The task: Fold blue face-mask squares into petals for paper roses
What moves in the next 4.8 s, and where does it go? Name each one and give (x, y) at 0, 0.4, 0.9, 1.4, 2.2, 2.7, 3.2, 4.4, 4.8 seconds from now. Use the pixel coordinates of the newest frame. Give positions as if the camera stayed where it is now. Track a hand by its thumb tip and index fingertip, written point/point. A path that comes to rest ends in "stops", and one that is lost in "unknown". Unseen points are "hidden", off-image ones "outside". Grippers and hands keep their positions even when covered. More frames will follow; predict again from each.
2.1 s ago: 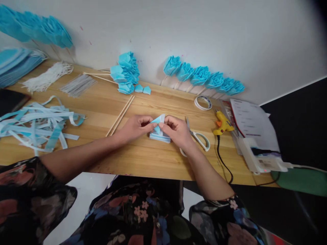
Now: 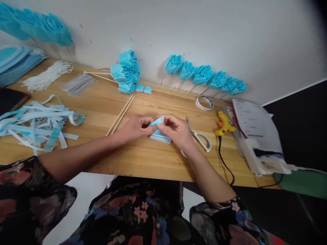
right hand: (158, 126)/(156, 121) (160, 125)/(157, 126) (163, 124)/(153, 125) (165, 117)/(160, 127) (159, 124)/(160, 127) (205, 103)/(199, 111) (194, 126)/(189, 125) (175, 120)/(172, 122) (164, 125)/(158, 124)

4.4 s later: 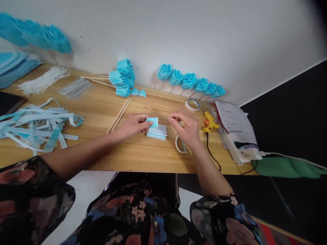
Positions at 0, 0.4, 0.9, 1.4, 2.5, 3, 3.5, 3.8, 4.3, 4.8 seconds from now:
blue face-mask square: (152, 122) (152, 123) (152, 123) (151, 123) (152, 121) (153, 119) (154, 119) (154, 118) (151, 115) (150, 115)
right hand: (169, 118)/(166, 120) (159, 123)/(154, 123) (158, 123)/(153, 123) (157, 124)/(152, 123) (156, 124)/(154, 111) (187, 116)/(184, 112) (181, 128)/(179, 129) (184, 124)/(183, 125) (160, 124)/(155, 123) (159, 122)/(154, 123)

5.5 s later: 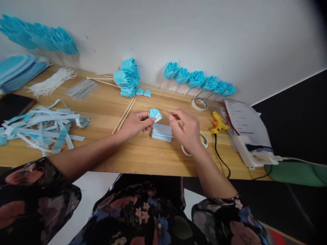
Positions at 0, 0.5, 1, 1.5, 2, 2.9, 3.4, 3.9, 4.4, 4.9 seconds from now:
blue face-mask square: (155, 115) (157, 116) (159, 115) (160, 116) (157, 118) (160, 120) (161, 122) stops
left hand: (156, 119)/(151, 125) (157, 120)/(150, 127) (158, 121)/(152, 125) (157, 120)/(154, 124) (158, 121)/(151, 124) (158, 123)/(154, 126) (159, 123)/(155, 129) stops
right hand: (169, 118)/(164, 114) (161, 120)/(156, 111) (162, 120)/(158, 110) (161, 121)/(158, 110) (180, 113)/(177, 105) (180, 122)/(177, 124) (177, 119)/(174, 120) (172, 124)/(166, 123) (170, 125)/(165, 123) (168, 125)/(162, 123)

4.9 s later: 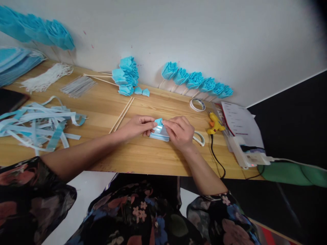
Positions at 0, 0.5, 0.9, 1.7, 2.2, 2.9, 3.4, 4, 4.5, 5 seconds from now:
left hand: (158, 124)/(154, 131) (156, 122)/(153, 130) (156, 120)/(151, 129) (156, 118)/(149, 126) (155, 122)/(151, 126) (155, 124)/(150, 127) (157, 126)/(151, 129) (155, 124)/(150, 128) (155, 120)/(152, 125) (159, 127)/(155, 130)
right hand: (166, 125)/(160, 123) (164, 125)/(157, 123) (168, 120)/(164, 112) (158, 121)/(154, 111) (158, 124)/(154, 113) (157, 125)/(152, 116) (157, 128)/(151, 117) (157, 126)/(152, 115) (163, 118)/(159, 111) (159, 119)/(160, 125)

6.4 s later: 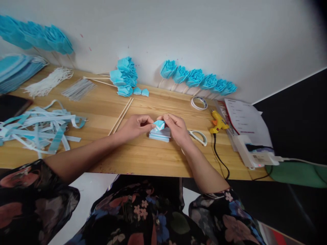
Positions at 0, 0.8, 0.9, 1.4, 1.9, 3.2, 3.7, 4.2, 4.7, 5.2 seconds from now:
right hand: (163, 115)/(159, 124) (154, 124)/(157, 125) (154, 125)/(158, 128) (158, 120)/(158, 125) (155, 124)/(158, 126) (156, 121)/(158, 127) (159, 119)/(163, 126) (156, 122)/(159, 129) (158, 120)/(159, 127) (156, 124)/(162, 128)

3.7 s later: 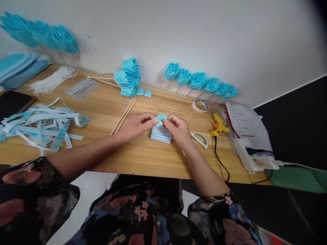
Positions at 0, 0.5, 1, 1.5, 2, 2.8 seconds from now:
right hand: (161, 120)/(165, 127) (158, 123)/(161, 130) (160, 121)/(162, 128) (158, 125)/(164, 129) (158, 126)/(164, 130) (160, 123)/(164, 129)

